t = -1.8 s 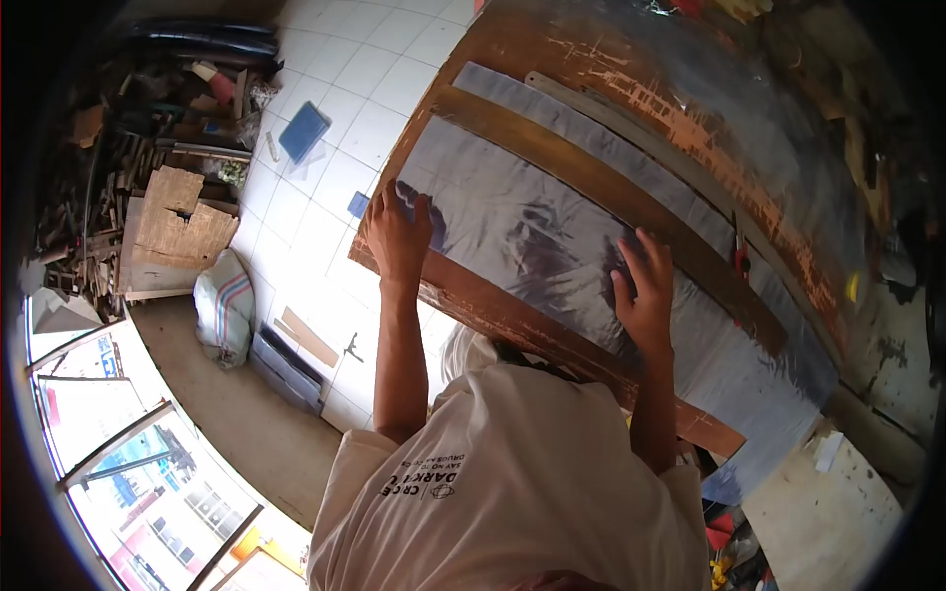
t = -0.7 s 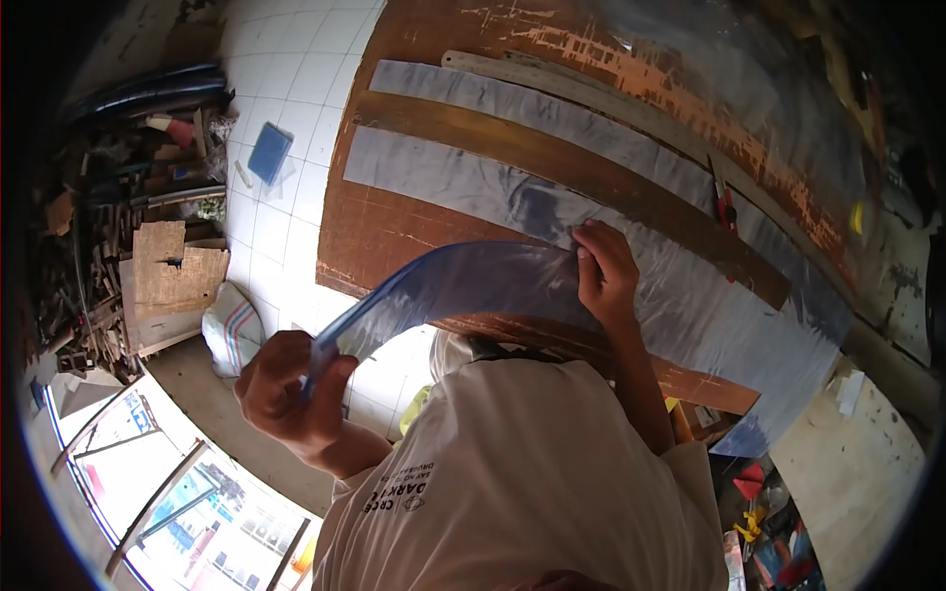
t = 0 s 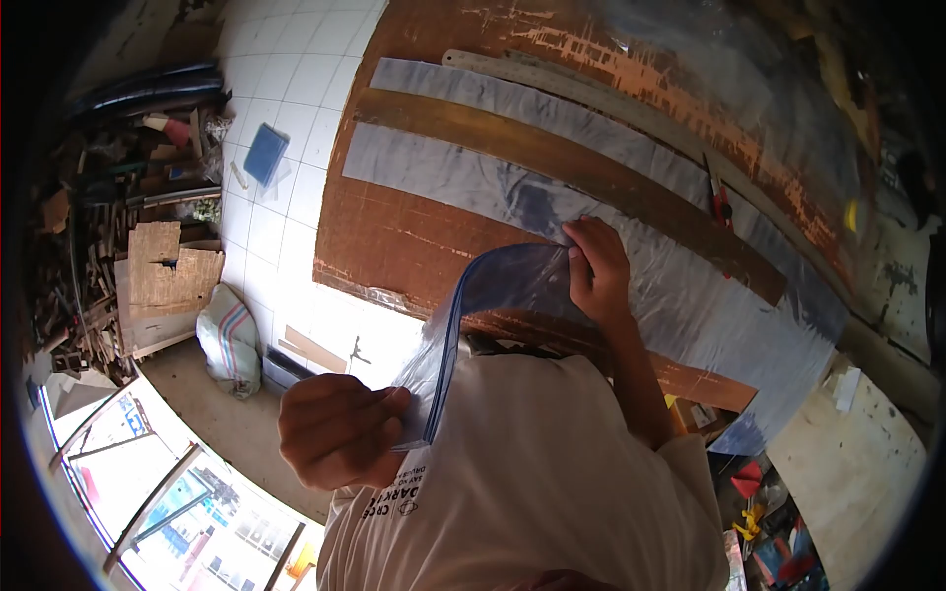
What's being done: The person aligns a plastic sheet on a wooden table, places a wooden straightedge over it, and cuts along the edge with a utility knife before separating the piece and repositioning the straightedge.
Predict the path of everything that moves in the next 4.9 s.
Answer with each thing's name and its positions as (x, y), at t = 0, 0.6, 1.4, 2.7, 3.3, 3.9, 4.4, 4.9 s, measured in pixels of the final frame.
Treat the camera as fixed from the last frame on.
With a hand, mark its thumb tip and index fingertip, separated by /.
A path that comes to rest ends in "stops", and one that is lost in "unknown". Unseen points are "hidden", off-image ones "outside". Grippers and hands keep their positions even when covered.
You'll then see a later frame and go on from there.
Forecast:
translucent bluish plastic sheet: (544, 251) (553, 222) (526, 274) (516, 269) (535, 241) (536, 232) (506, 231) (513, 209)
left hand: (400, 441)/(391, 429) (418, 401)/(382, 411) (412, 400)/(391, 410) (402, 381)/(369, 394) (391, 367)/(362, 375) (355, 336)/(329, 340) (318, 260)/(301, 258) (343, 199)/(326, 189)
right hand: (581, 248)/(569, 226) (503, 254)/(495, 238) (534, 207)/(543, 219) (517, 210)/(523, 224) (464, 254)/(453, 246) (488, 277)/(483, 223) (526, 256)/(524, 228) (526, 256)/(522, 224)

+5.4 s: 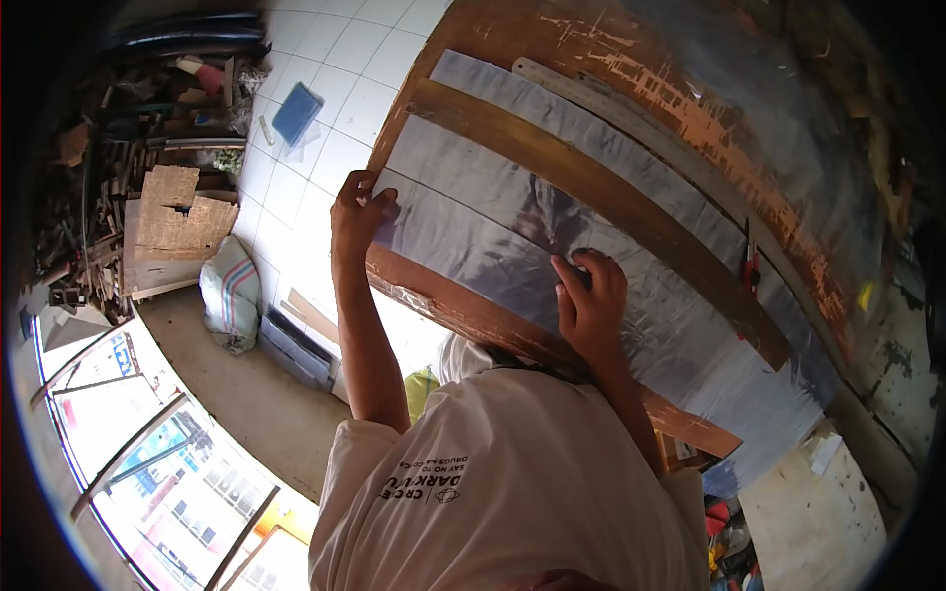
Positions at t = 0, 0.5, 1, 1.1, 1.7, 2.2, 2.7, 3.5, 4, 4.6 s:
translucent bluish plastic sheet: (562, 236) (561, 239) (556, 236) (563, 226) (581, 246) (587, 251) (591, 251) (586, 249) (586, 249) (573, 237)
right hand: (565, 286)/(559, 261) (563, 286)/(560, 258) (558, 279)/(556, 253) (536, 271)/(531, 243) (503, 227)/(501, 224) (498, 230)/(506, 225) (495, 224)/(511, 222) (489, 219)/(511, 225) (485, 217)/(510, 228) (519, 301)/(523, 259)

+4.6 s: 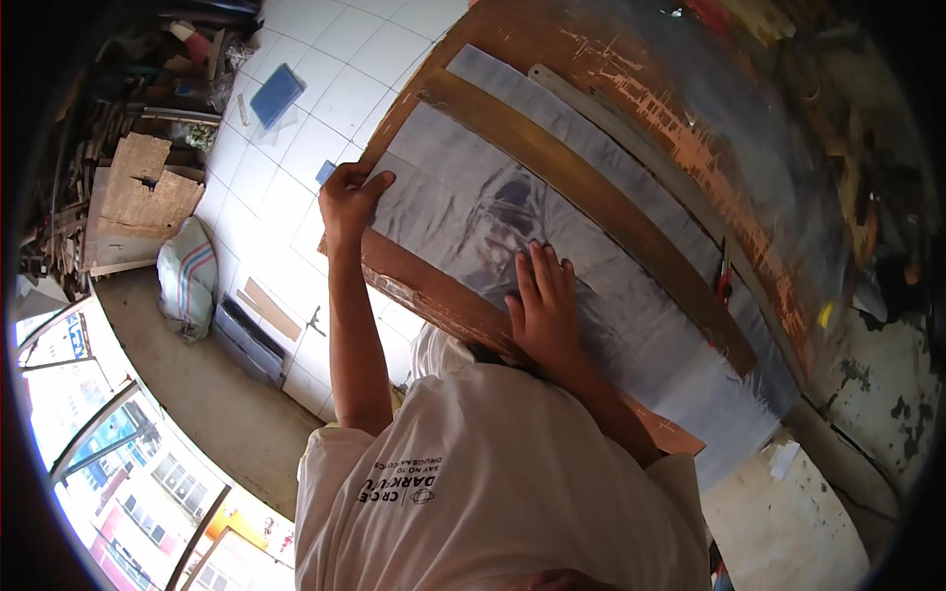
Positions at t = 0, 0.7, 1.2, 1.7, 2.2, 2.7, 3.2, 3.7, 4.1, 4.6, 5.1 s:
translucent bluish plastic sheet: (569, 239) (553, 249) (557, 246) (554, 241) (550, 243) (545, 242) (534, 260) (533, 257) (537, 257) (536, 247) (556, 241)
left hand: (390, 174)/(369, 173) (391, 175)/(370, 170) (389, 174)/(369, 168) (377, 182)/(367, 170) (367, 189)/(358, 173) (362, 192)/(353, 174) (376, 195)/(372, 188) (376, 193)/(370, 193) (386, 190)/(379, 192) (390, 184)/(373, 171) (394, 185)/(368, 173)
right hand: (512, 298)/(520, 257) (558, 269)/(580, 262) (560, 268)/(580, 265) (561, 274)/(578, 268) (561, 277)/(577, 268) (558, 270)/(580, 269) (548, 248)/(578, 265) (551, 246)/(575, 263) (554, 247)/(577, 264) (556, 250)/(578, 260) (522, 294)/(532, 262)

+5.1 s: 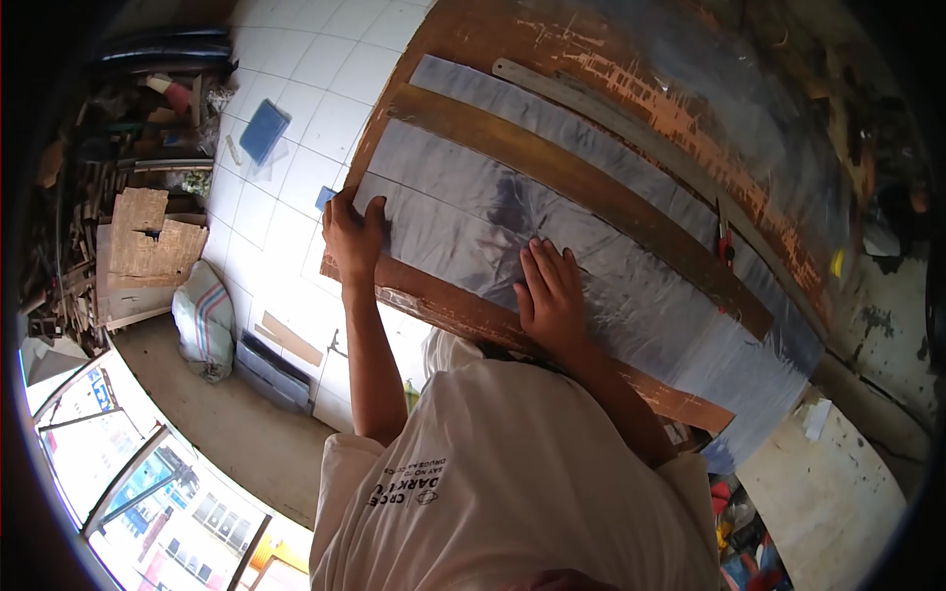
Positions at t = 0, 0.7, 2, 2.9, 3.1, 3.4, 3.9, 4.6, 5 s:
translucent bluish plastic sheet: (554, 230) (540, 228) (551, 231) (560, 218) (571, 227) (614, 253) stops
left hand: (381, 199)/(355, 192) (377, 200)/(352, 190) (380, 197)/(360, 192) (377, 200)/(354, 190) (378, 202)/(354, 193) (398, 180)/(367, 163) (464, 58)/(459, 48) (554, 49)/(555, 47) (588, 172)/(599, 152)
right hand: (520, 286)/(525, 252) (540, 250)/(557, 243) (556, 259)/(574, 248) (548, 256)/(567, 261) (566, 272)/(574, 272) (633, 296)/(641, 293) (643, 297)/(649, 299) (645, 299)/(650, 302) (643, 313)/(649, 314)

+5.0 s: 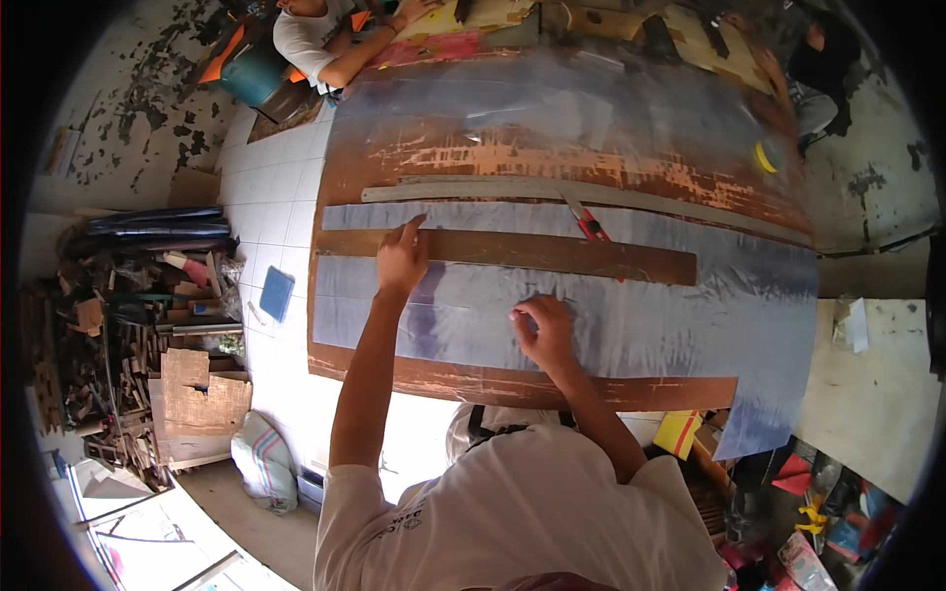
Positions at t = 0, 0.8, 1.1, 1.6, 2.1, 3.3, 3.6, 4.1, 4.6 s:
brown wooden straightedge: (503, 250) (504, 237) (540, 242) (580, 305) (578, 315) (569, 324) stops
left hand: (424, 236)/(424, 218) (448, 336)/(432, 330) stops
right hand: (516, 316)/(519, 315) (559, 279)/(552, 242) (610, 288)/(588, 248) (685, 352)/(671, 320) (677, 355)/(670, 317) (662, 364)/(655, 326) stops

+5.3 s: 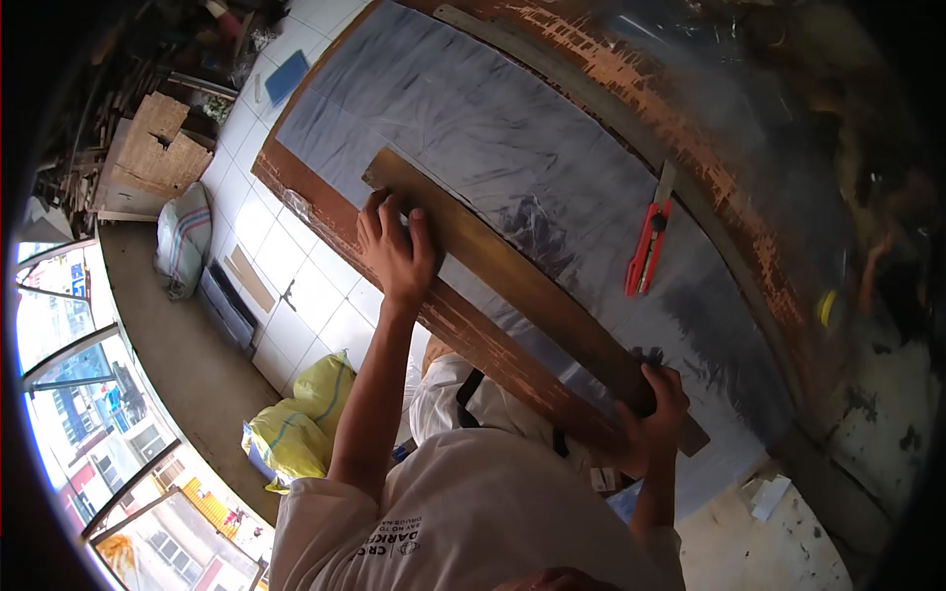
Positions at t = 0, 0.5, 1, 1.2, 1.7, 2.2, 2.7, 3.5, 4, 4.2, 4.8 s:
translucent bluish plastic sheet: (550, 236) (550, 236) (550, 236) (550, 236) (550, 236) (533, 236) (520, 227) (530, 230) (527, 224) (528, 220) (562, 260)
brown wooden straightedge: (538, 294) (586, 179) (585, 144) (587, 152) (589, 183) stops
left hand: (416, 214)/(401, 193) (405, 217)/(381, 189) (425, 233)/(414, 211) (426, 243)/(419, 217) (333, 131)/(313, 114) (333, 64)/(316, 71) (332, 64)/(315, 71) (331, 65)/(313, 70) (331, 61)/(315, 69) (330, 63)/(314, 71) (409, 218)/(456, 206)
right hand: (622, 401)/(648, 366) (672, 333)/(699, 289) (662, 280)/(687, 238) (665, 243)/(686, 220) (401, 133)/(410, 113) (402, 136)/(418, 118) (412, 128)/(415, 120) (445, 148)/(442, 135) (442, 140)/(444, 128) (444, 148)/(445, 135) (361, 358)/(361, 302)

